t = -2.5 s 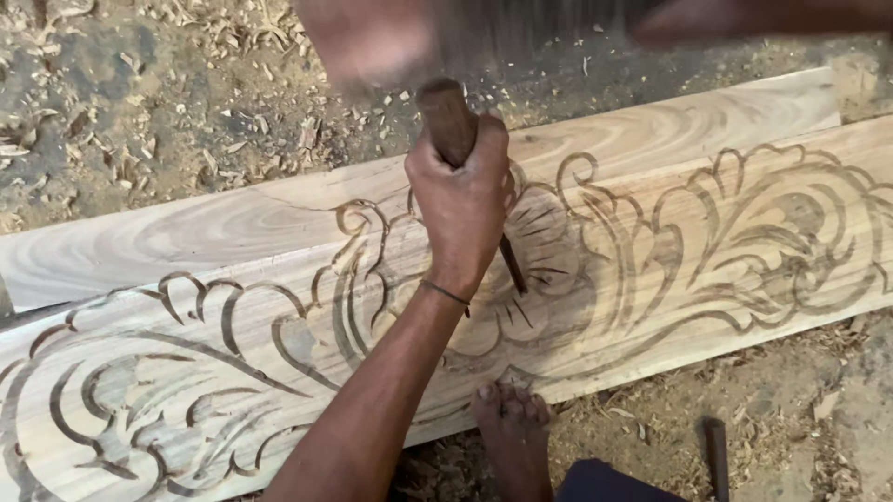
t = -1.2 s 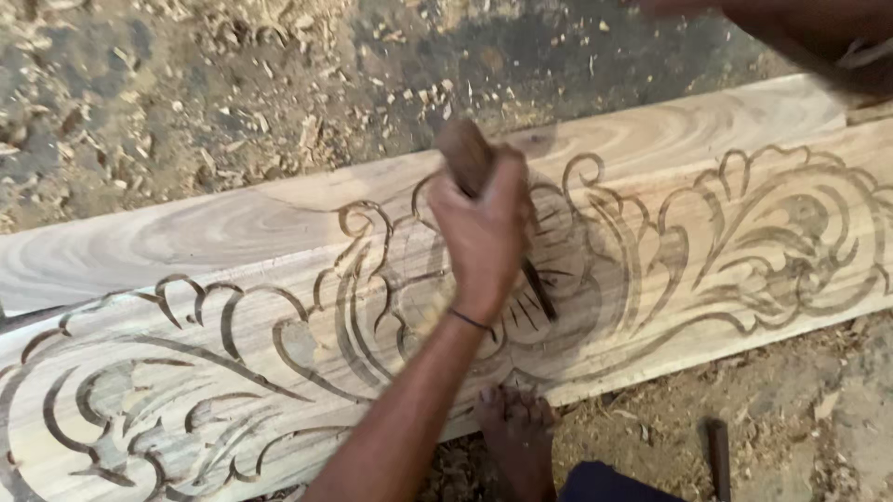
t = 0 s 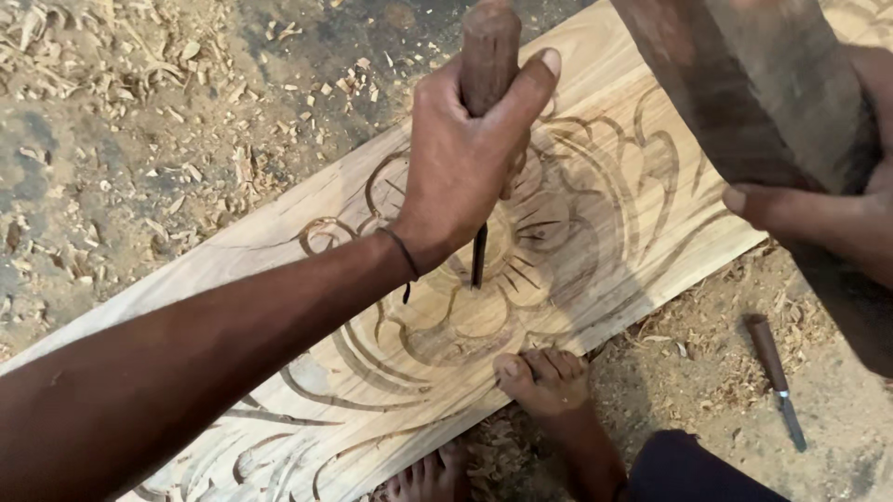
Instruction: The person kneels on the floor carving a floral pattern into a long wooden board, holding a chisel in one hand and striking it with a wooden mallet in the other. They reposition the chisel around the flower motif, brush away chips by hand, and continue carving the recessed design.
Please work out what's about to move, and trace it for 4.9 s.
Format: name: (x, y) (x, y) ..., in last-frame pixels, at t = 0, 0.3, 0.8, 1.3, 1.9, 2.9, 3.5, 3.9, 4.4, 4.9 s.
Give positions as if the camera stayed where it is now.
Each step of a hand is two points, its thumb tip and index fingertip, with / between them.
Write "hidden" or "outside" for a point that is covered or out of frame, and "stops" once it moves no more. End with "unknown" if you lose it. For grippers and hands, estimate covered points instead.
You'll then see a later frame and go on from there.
wooden-handled carving chisel: (484, 145) (484, 164) (491, 166) (494, 156) (504, 178) (486, 167) (514, 177) (514, 184) (529, 216) (495, 204)
wooden block mallet: (774, 125) (781, 127) (633, 21) (868, 39) outside (820, 43) (657, 11) (885, 21) (635, 40) (600, 32)
left hand: (551, 71)/(523, 118) (563, 99)/(505, 151) (556, 110)/(532, 132) (548, 94)/(532, 119) (564, 117)/(546, 146) (542, 103)/(520, 143) (577, 129)/(551, 151) (587, 137)/(556, 165) (595, 183)/(573, 191) (549, 146)/(531, 171)
right hand: (731, 204)/(762, 107) (730, 206)/(752, 110) (567, 348)/(572, 337) (550, 345)/(556, 334) (544, 344)/(544, 333) (550, 347)/(553, 335) (545, 347)/(551, 334) (545, 342)/(545, 333) (549, 334)/(555, 325) (547, 340)/(557, 325)

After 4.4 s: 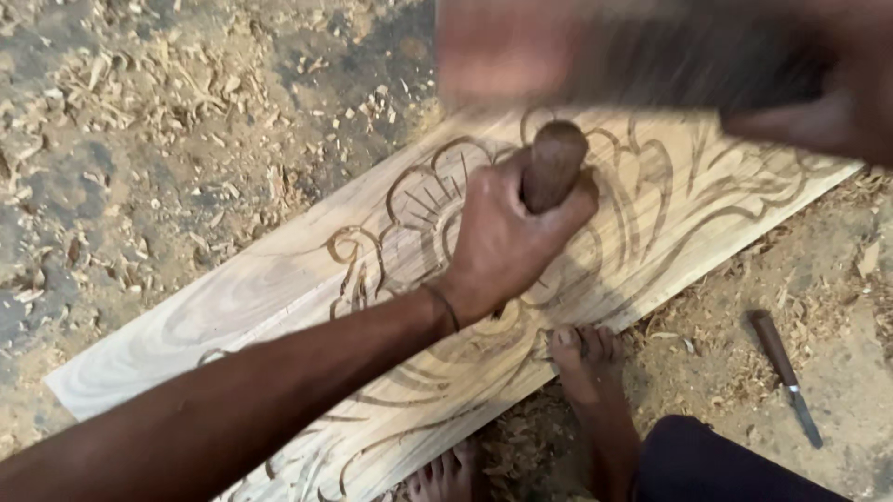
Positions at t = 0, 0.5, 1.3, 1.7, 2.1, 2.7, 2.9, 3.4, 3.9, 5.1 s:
wooden-handled carving chisel: (533, 216) (502, 206) (491, 156) (485, 159) (499, 160) (501, 164) (512, 168) (495, 166) (494, 177) (498, 163)
wooden block mallet: (628, 59) (595, 53) (723, 49) (718, 45) (740, 35) (775, 23) (582, 40) (844, 41) (540, 14) (794, 74)
left hand: (591, 183)/(573, 192) (549, 152)/(533, 176) (533, 83)/(514, 139) (526, 86)/(512, 130) (546, 95)/(527, 129) (550, 108)/(531, 136) (565, 106)/(537, 140) (537, 106)/(526, 133) (536, 112)/(517, 151) (554, 104)/(523, 144)
right hand: (561, 339)/(566, 329) (559, 346)/(568, 329) (696, 130)/(715, 35) (679, 124)/(690, 32) (681, 104)/(702, 51) (694, 123)/(705, 82) (637, 190)/(651, 147) (570, 345)/(574, 334) (569, 333)/(573, 326) (562, 347)/(564, 338)

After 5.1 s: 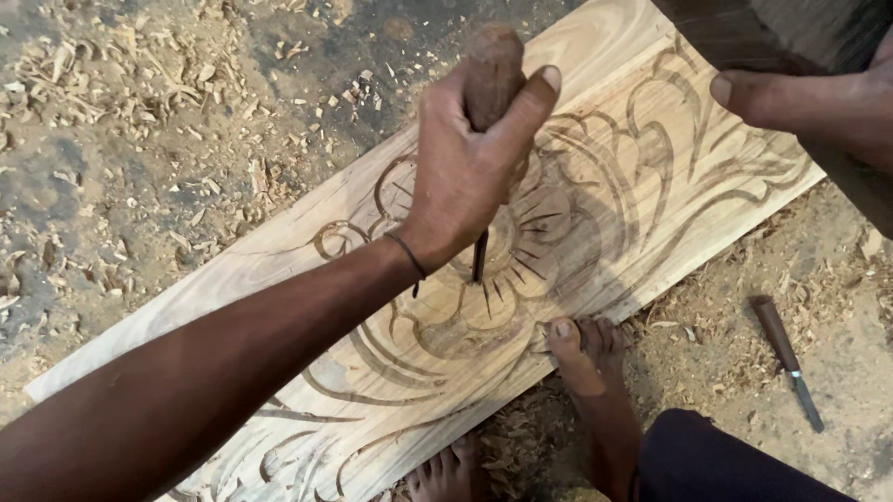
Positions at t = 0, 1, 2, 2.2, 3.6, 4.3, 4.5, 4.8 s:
wooden-handled carving chisel: (487, 151) (529, 152) (501, 122) (496, 153) (551, 166) (515, 218) (492, 195) (512, 160)
wooden block mallet: (795, 49) (850, 76) (857, 118) (810, 83) (728, 66) (668, 104) (822, 187) (811, 120)
left hand: (545, 85)/(513, 129) (593, 98)/(564, 122) (555, 71)/(532, 105) (553, 86)/(524, 119) (637, 140)/(608, 142) (605, 184)/(607, 154) (574, 166)/(551, 168) (587, 123)/(559, 127)
right hand: (559, 337)/(561, 327) (559, 331)/(559, 320) (736, 121)/(764, 70) (733, 125)/(770, 66) (722, 144)/(752, 67) (727, 156)/(742, 96) (731, 129)/(738, 95) (754, 132)/(748, 117)

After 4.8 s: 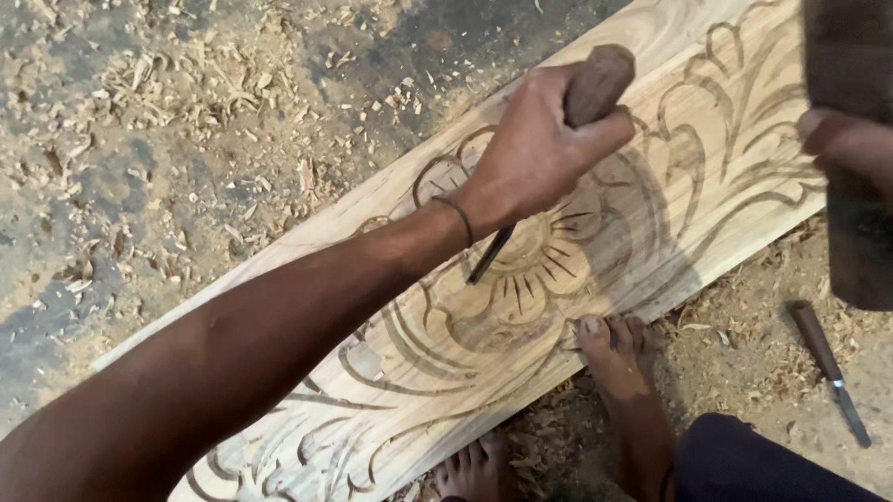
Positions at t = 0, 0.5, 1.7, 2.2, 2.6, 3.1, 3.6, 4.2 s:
wooden-handled carving chisel: (546, 163) (577, 187) (544, 193) (542, 142) (542, 144) (543, 143) (538, 147) (545, 172)
wooden block mallet: (851, 125) (753, 73) (711, 75) (809, 96) (791, 103) (796, 40) (878, 56) (836, 13)
left hand: (620, 126)/(593, 131) (658, 170)/(638, 159) (621, 166)/(604, 157) (613, 74)/(563, 83) (610, 89)/(575, 100) (602, 93)/(566, 104) (606, 88)/(577, 99) (620, 125)/(566, 122)
right hand: (791, 138)/(785, 125) (595, 332)/(610, 301) (735, 162)/(745, 93) (744, 156)/(767, 84) (738, 169)/(775, 52) (712, 193)/(740, 121) (600, 339)/(603, 322) (592, 336)/(596, 325)

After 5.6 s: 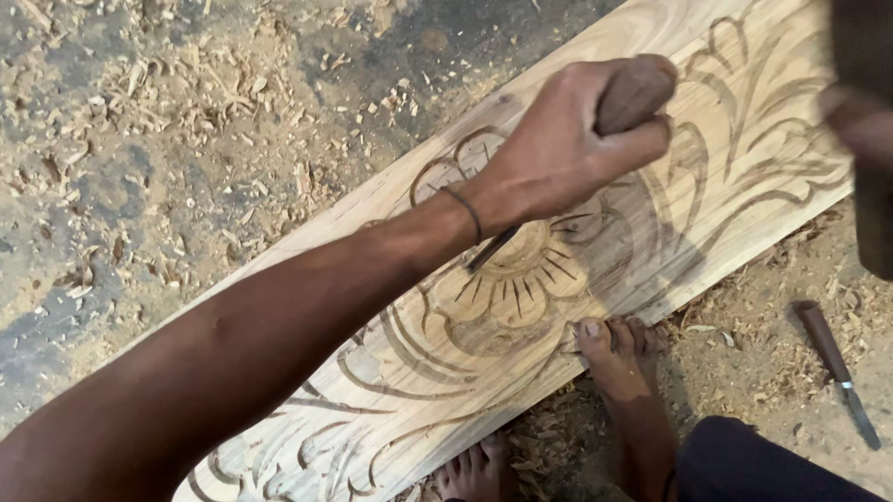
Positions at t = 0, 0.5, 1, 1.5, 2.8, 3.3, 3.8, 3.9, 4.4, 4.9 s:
wooden-handled carving chisel: (568, 165) (594, 177) (588, 194) (545, 151) (263, 268) (277, 264) (294, 221) (302, 225) (294, 233) (288, 251)
wooden block mallet: (865, 119) (870, 230) (820, 66) (859, 228) (607, 171) (595, 150) outside (315, 100) (286, 114) (256, 128)
left hand: (662, 135)/(634, 134) (693, 157)/(651, 155) (685, 179)/(658, 174) (630, 108)/(600, 112) (190, 223)/(213, 249) (262, 199)/(276, 242) (287, 149)/(287, 179) (296, 148)/(304, 194) (279, 170)/(279, 198) (247, 197)/(261, 223)
right hand: (589, 338)/(593, 319) (592, 342)/(595, 319) (590, 340)/(593, 314) (609, 288)/(634, 226) (645, 234)/(639, 152) (635, 213)/(613, 117) (624, 300)/(627, 291) (623, 300)/(627, 291) (629, 304)/(632, 289) (622, 304)/(629, 296)

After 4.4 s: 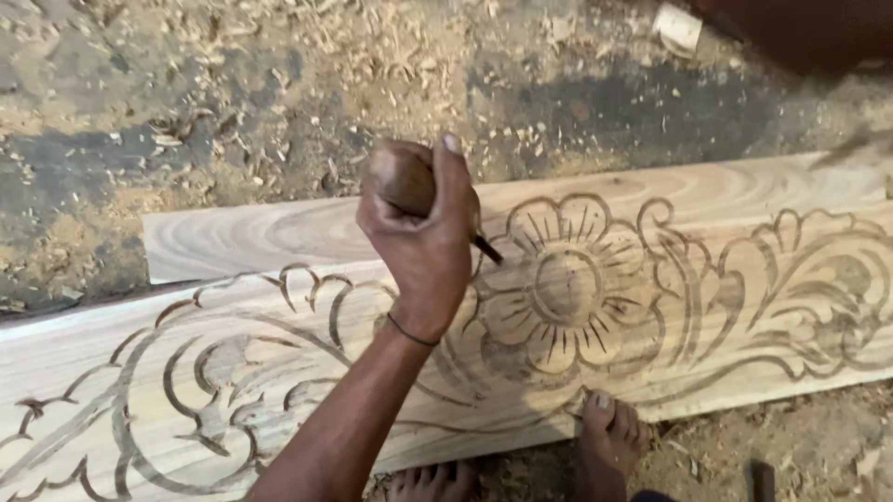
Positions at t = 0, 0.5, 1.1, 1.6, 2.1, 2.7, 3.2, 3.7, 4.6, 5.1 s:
wooden-handled carving chisel: (433, 204) (418, 216) (426, 217) (439, 208) (460, 207) (470, 218) (460, 224) (448, 200) (468, 188) (466, 184)
wooden block mallet: (390, 101) (360, 98) (374, 130) (605, 19) (445, 60) (490, 124) (442, 131) (467, 78) (452, 32) (407, 16)
left hand: (455, 150)/(440, 170) (417, 156)/(410, 181) (422, 151)/(420, 206) (448, 151)/(439, 178) (481, 152)/(472, 178) (496, 164)/(491, 194) (465, 172)/(465, 190) (453, 138)/(444, 163) (499, 137)/(498, 172) (487, 129)/(480, 162)
right hand: (592, 409)/(602, 397) (589, 405)/(600, 401) (589, 406)/(605, 399) (584, 411)/(599, 399) (578, 416)/(592, 399) stops

